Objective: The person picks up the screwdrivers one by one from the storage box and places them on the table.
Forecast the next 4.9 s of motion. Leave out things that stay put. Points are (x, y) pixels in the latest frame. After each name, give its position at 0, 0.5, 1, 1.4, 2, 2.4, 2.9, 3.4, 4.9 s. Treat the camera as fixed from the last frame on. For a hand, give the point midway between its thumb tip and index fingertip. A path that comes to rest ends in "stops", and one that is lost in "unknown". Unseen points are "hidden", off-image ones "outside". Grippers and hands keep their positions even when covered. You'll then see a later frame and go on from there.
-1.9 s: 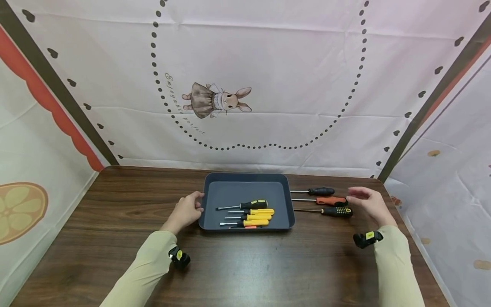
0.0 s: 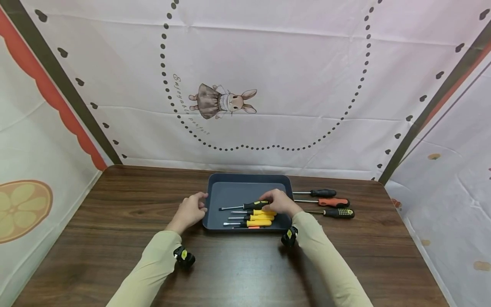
black flathead screwdriver with yellow markings: (251, 206) (251, 206) (254, 202) (263, 194) (293, 196) (318, 202) (331, 214) (334, 222) (329, 224)
right hand: (251, 203) (251, 204) (254, 199) (264, 192) (295, 193) (318, 200) (332, 212) (335, 220) (331, 221)

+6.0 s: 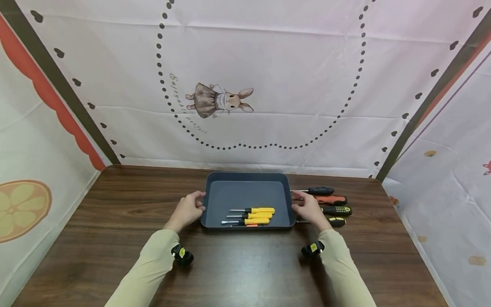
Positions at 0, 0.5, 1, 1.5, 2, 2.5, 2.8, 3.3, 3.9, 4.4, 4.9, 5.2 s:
yellow-handled screwdriver: (255, 210) (255, 210) (255, 210) (255, 210) (255, 210) (260, 209) (259, 209) (242, 198) (206, 187) (185, 185) (186, 190) (188, 191)
left hand: (194, 201) (196, 199) (197, 196) (229, 194) (248, 206) (250, 209) (250, 207) (235, 196) (199, 185) (178, 184) (179, 188) (182, 189)

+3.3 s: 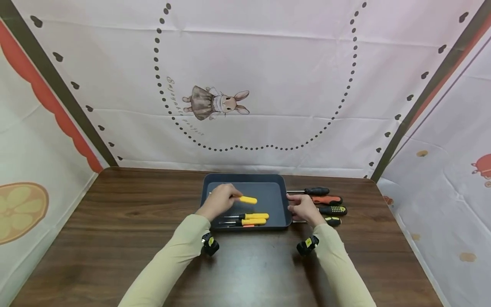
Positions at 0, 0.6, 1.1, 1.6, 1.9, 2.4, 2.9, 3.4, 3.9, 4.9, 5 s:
yellow-handled screwdriver: (239, 199) (203, 188) (182, 186) (183, 191) stops
left hand: (232, 197) (196, 186) (175, 185) (177, 190) (179, 190) (180, 190) (180, 190) (185, 187) (223, 187) (244, 213) (244, 214)

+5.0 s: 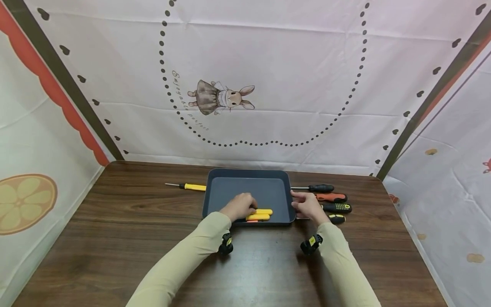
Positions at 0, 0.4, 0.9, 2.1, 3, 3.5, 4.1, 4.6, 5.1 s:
yellow-handled screwdriver: (255, 211) (255, 211) (251, 205) (192, 186) (186, 194) stops
left hand: (248, 209) (248, 211) (245, 204) (185, 184) (181, 192) (181, 194) (181, 195) (182, 193) (208, 184)

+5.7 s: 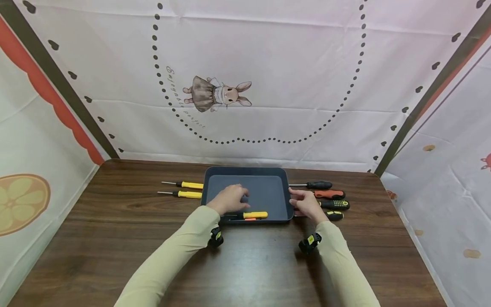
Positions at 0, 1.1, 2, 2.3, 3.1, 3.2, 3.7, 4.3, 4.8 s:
yellow-handled flathead screwdriver: (246, 215) (249, 214) (240, 199) (227, 195) (186, 190) (181, 189) (181, 198) (183, 202) (181, 203)
left hand: (240, 201) (244, 214) (236, 198) (223, 194) (182, 189) (178, 189) (177, 197) (179, 201) (178, 201)

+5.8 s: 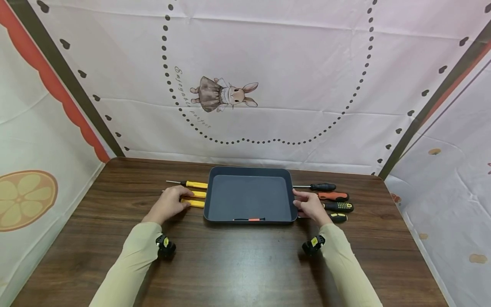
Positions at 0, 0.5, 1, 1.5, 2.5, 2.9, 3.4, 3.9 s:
small orange and black screwdriver: (250, 220) (250, 220) (250, 220) (251, 219) (232, 202) (200, 199) (184, 207) (187, 214)
left hand: (185, 198) (233, 201) (243, 218) (242, 219) (224, 201) (194, 199) (176, 205) (180, 211)

